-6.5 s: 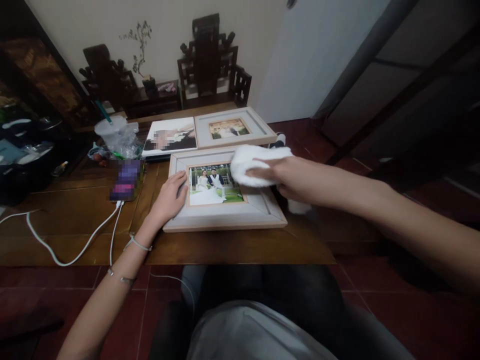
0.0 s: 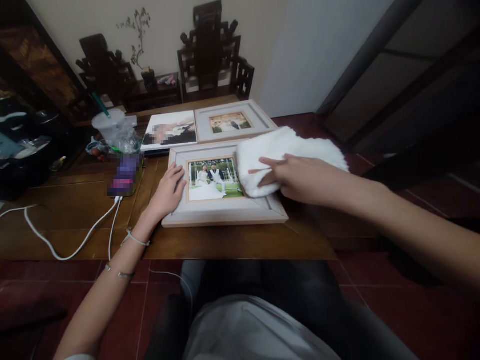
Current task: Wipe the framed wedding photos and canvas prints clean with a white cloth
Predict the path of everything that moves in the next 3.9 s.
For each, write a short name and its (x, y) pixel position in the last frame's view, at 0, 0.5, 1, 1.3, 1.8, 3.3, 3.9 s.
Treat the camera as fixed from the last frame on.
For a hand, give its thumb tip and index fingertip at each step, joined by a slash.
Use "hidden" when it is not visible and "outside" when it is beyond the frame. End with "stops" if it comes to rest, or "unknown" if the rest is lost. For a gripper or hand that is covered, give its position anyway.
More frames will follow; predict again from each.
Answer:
white fluffy cloth: (279, 160) (227, 131) (215, 140) (261, 134) (287, 190) (231, 145) (242, 201)
right hand: (286, 185)/(257, 190) (229, 151)/(203, 149) (212, 156)/(197, 161) (259, 154)/(237, 159) (301, 220)/(258, 222) (228, 162)/(206, 160) (254, 228)/(217, 235)

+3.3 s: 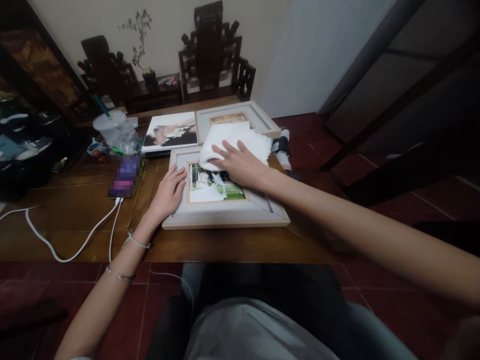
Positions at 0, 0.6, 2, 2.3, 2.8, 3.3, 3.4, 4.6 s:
white fluffy cloth: (233, 147) (243, 204) (229, 167) (226, 153) (215, 198) (202, 150) (203, 157) (212, 198)
left hand: (184, 181)/(191, 173) (184, 181)/(191, 173) (184, 180)/(191, 173) (185, 180)/(191, 173) (184, 174)/(189, 168) (178, 171)/(176, 151) (177, 170)/(176, 151) (172, 165)/(182, 161)
right hand: (229, 164)/(207, 162) (255, 232)/(218, 238) (240, 185)/(206, 184) (228, 174)/(200, 174) (225, 222)/(192, 227) (192, 168)/(177, 165) (191, 175)/(177, 175) (203, 222)/(192, 229)

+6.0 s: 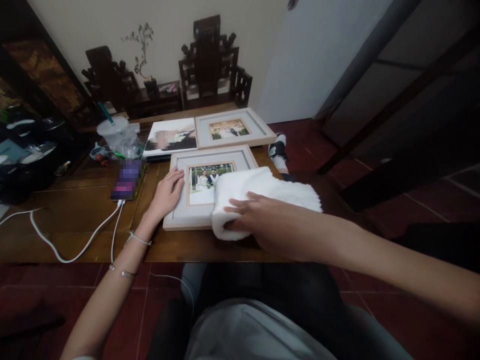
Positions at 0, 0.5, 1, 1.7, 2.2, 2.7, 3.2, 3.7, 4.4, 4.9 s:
white fluffy cloth: (255, 200) (217, 201) (244, 201) (285, 175) (195, 147) (252, 142) (273, 188) (262, 162) (236, 144) (247, 196)
right hand: (244, 230)/(238, 239) (211, 229)/(198, 233) (241, 229)/(215, 233) (290, 199)/(256, 203) (195, 164)/(180, 168) (252, 157)/(233, 163) (286, 210)/(249, 214) (270, 182)/(242, 179) (252, 162)/(224, 159) (259, 219)/(223, 217)

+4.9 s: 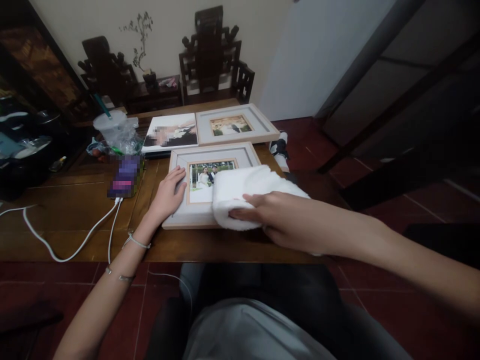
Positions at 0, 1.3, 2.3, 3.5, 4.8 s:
white fluffy cloth: (251, 195) (242, 168) (242, 184) (232, 165) (224, 147)
right hand: (264, 218)/(225, 216) (251, 191)/(214, 182) (249, 209)/(212, 202) (240, 187)/(207, 176) (229, 165)/(201, 160)

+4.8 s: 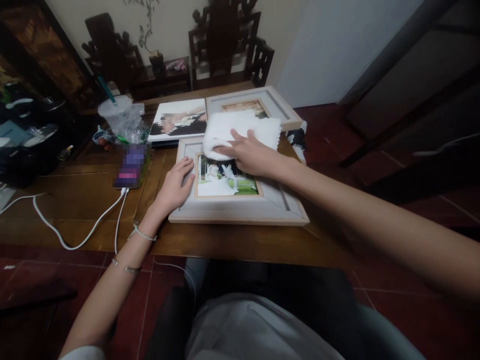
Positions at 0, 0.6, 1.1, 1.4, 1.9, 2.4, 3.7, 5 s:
white fluffy cloth: (237, 135) (246, 208) (219, 141) (220, 177) (261, 190) (271, 189) (247, 132) (254, 151)
left hand: (194, 175)/(199, 163) (193, 175)/(199, 164) (189, 162)/(191, 146) (186, 159)/(191, 148) (192, 168)/(194, 159) (192, 172)/(195, 162) stops
right hand: (242, 156)/(211, 150) (260, 244)/(216, 241) (212, 161)/(190, 162) (225, 204)/(194, 208) (270, 219)/(232, 227) (273, 218)/(239, 223) (247, 150)/(223, 155) (259, 173)/(225, 172)

